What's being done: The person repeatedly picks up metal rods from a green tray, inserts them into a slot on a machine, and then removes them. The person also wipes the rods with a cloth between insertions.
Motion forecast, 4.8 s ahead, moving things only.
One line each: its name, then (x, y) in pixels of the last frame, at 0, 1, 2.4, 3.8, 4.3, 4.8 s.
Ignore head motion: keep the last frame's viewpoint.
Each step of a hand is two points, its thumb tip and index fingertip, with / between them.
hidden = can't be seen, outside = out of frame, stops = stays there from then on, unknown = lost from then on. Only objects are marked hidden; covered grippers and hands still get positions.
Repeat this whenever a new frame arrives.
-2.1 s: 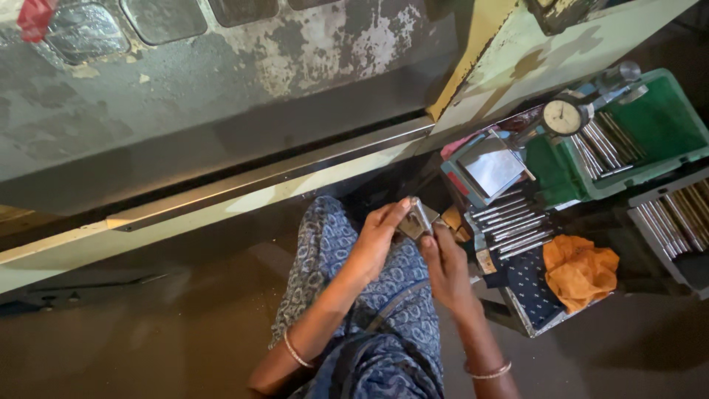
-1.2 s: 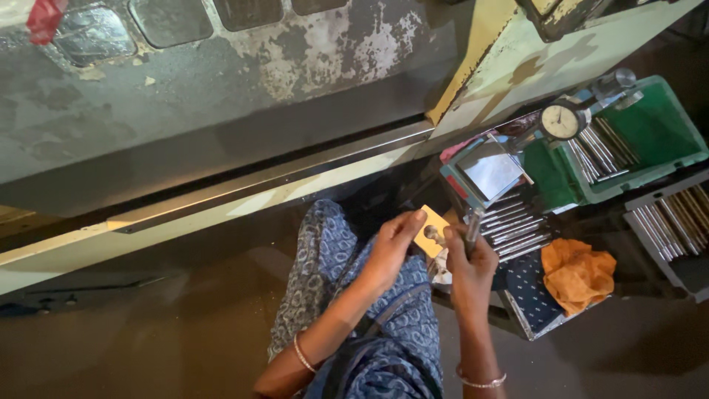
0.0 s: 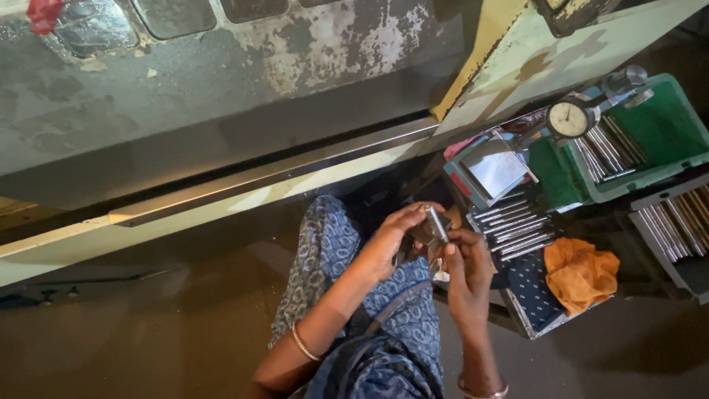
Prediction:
machined steel rod: (441, 231) (496, 259) (467, 183) (446, 178) (428, 202) (429, 212)
flat metal gauge with keyhole slot: (423, 229) (403, 222) (420, 185) (418, 188) (424, 203) (424, 203)
dark flat metal gauge: hidden (383, 244) (408, 223) (404, 216) (391, 233) (395, 239)
left hand: (423, 210)/(440, 210) (397, 195)/(409, 196) (431, 175)/(435, 188) (418, 159)/(432, 180) (429, 178)/(434, 201) (419, 176)/(424, 192)
right hand: (452, 247)/(449, 238) (465, 244)/(456, 262) (449, 184)/(442, 187) (454, 191)/(444, 182) (434, 216)/(427, 204) (417, 218)/(420, 215)

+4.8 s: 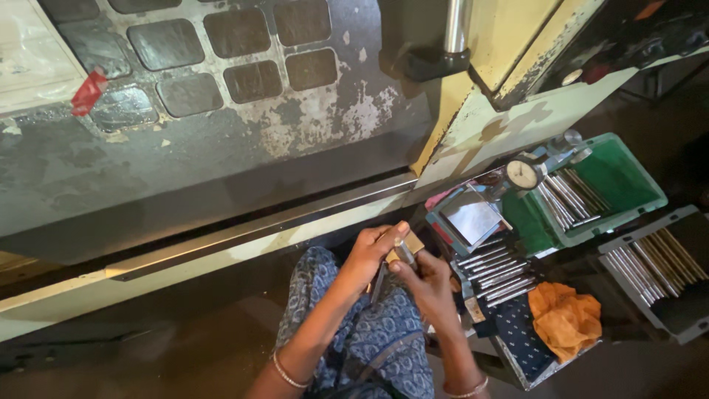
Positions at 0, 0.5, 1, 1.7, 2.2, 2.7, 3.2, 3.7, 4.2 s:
machined steel rod: (408, 257) (506, 260) (424, 215) (462, 215) (501, 199) (539, 209) (557, 201) hidden hidden
flat metal gauge with keyhole slot: (404, 249) (379, 233) (392, 223) (451, 228) (498, 202) stops
dark flat metal gauge: (377, 284) (362, 262) (365, 252) hidden hidden hidden hidden hidden hidden
left hand: (396, 224)/(403, 239) (370, 212)/(373, 238) (363, 201)/(383, 217) (374, 208)/(380, 201) (372, 222)/(375, 219) (367, 227)/(369, 222) (360, 228)/(364, 224) (356, 211)/(360, 206) (356, 219)/(360, 215)
right hand: (397, 263)/(400, 260) (486, 245)/(471, 252) (402, 215)/(403, 217) (457, 225)/(464, 218) (499, 199)/(507, 190) (531, 207)/(543, 203) (558, 189)/(562, 199) (500, 263)/(543, 281) (494, 269)/(508, 275)

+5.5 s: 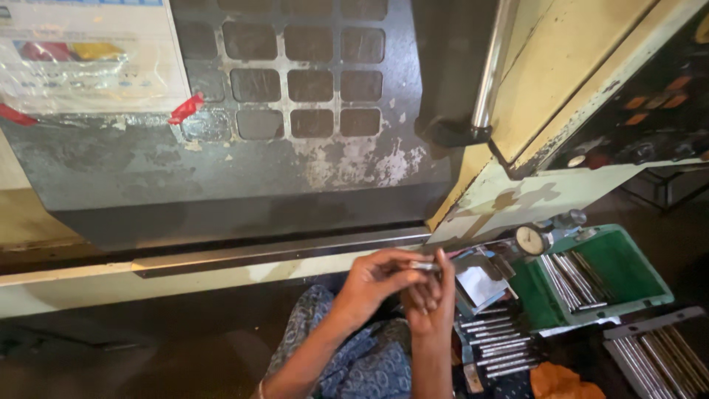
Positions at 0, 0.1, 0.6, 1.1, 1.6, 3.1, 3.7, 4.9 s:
plain steel rod: (424, 267) (433, 272) (434, 269) (469, 268) (455, 266) (465, 262) stops
left hand: (409, 275)/(416, 260) (423, 286)/(431, 267) (410, 247)/(420, 252) (513, 68)/(482, 58) (497, 86)/(481, 76) (504, 86)/(489, 69) (505, 86)/(490, 68) (505, 85)/(485, 62)
right hand: (444, 255)/(433, 268) (443, 249)/(440, 266) (457, 261)/(437, 262) (486, 255)/(458, 233) (466, 255)/(449, 236) (483, 257)/(453, 230) (477, 259)/(450, 236) (466, 261)/(470, 247)

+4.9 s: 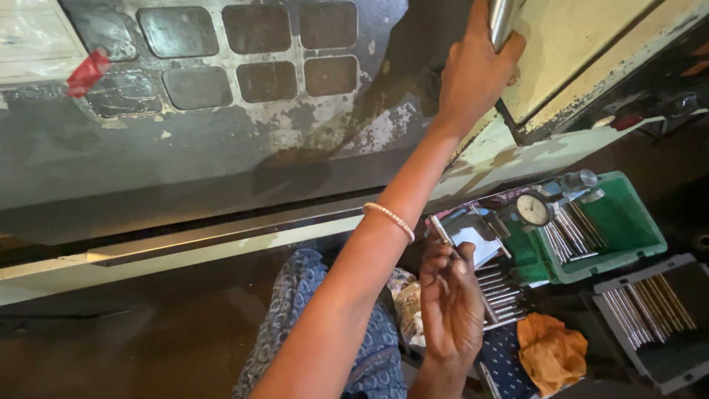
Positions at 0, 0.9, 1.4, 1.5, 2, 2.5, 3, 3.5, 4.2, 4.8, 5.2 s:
plain steel rod: (463, 269) (470, 275) (468, 277) (468, 277) (454, 278) (453, 275) (450, 281) (446, 279) (456, 281) (460, 285) (450, 280)
left hand: (519, 37)/outside (520, 37)/(503, 16) (519, 40)/(499, 7) (519, 39)/outside (514, 37)/(496, 11) (513, 40)/(496, 19) (514, 42)/(496, 21) (512, 43)/(494, 19) (514, 43)/(499, 25) stops
right hand: (462, 265)/(467, 244) (459, 272)/(471, 255) (456, 273)/(471, 253) (455, 274)/(470, 254) (445, 270)/(442, 259) (481, 266)/(434, 239) (438, 273)/(436, 250) (423, 274)/(432, 244) (436, 270)/(445, 247) (456, 274)/(447, 252) (447, 268)/(438, 247)

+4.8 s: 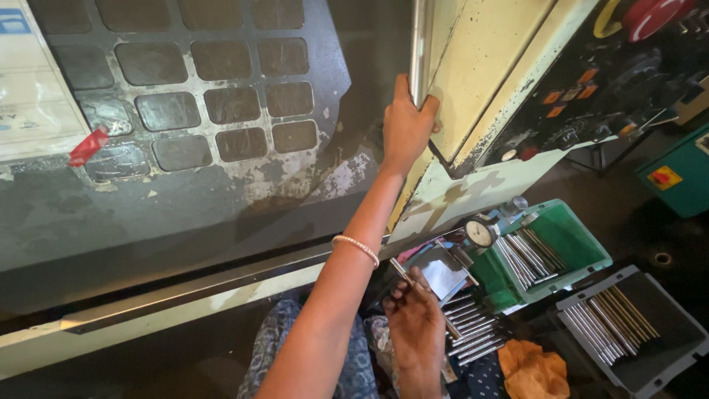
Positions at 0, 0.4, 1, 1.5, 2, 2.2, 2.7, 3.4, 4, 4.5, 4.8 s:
plain steel rod: (425, 298) (416, 294) (416, 304) (418, 307) (424, 305) (414, 305) (408, 305) (413, 306) (413, 306) (409, 307) (404, 306)
right hand: (421, 288)/(411, 270) (412, 284)/(403, 267) (420, 294)/(406, 274) (419, 294)/(406, 275) (428, 291)/(411, 272) (418, 288)/(398, 272) (413, 290)/(391, 283) (427, 290)/(399, 285) (430, 290)/(403, 286) (423, 291)/(398, 287) (418, 290)/(394, 286)

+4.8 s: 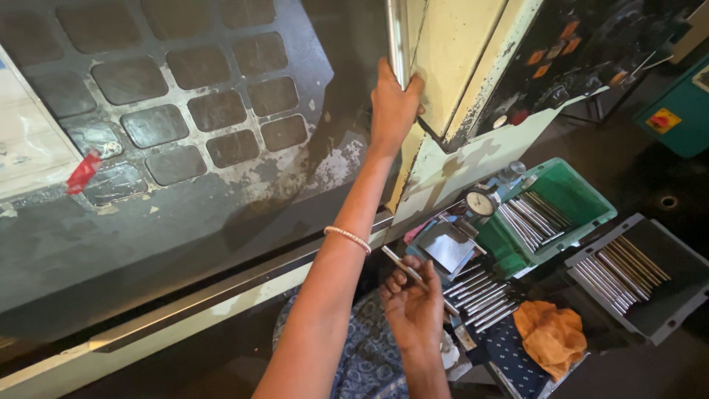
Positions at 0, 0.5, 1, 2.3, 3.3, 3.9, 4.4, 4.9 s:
left hand: (419, 74)/(404, 67) (424, 77)/(407, 60) (430, 74)/(411, 54) (419, 77)/(404, 62) (410, 83)/(396, 67) stops
right hand: (432, 263)/(408, 263) (427, 264)/(403, 264) (424, 259)/(400, 263) (426, 262)/(400, 262) (425, 256)/(402, 256) stops

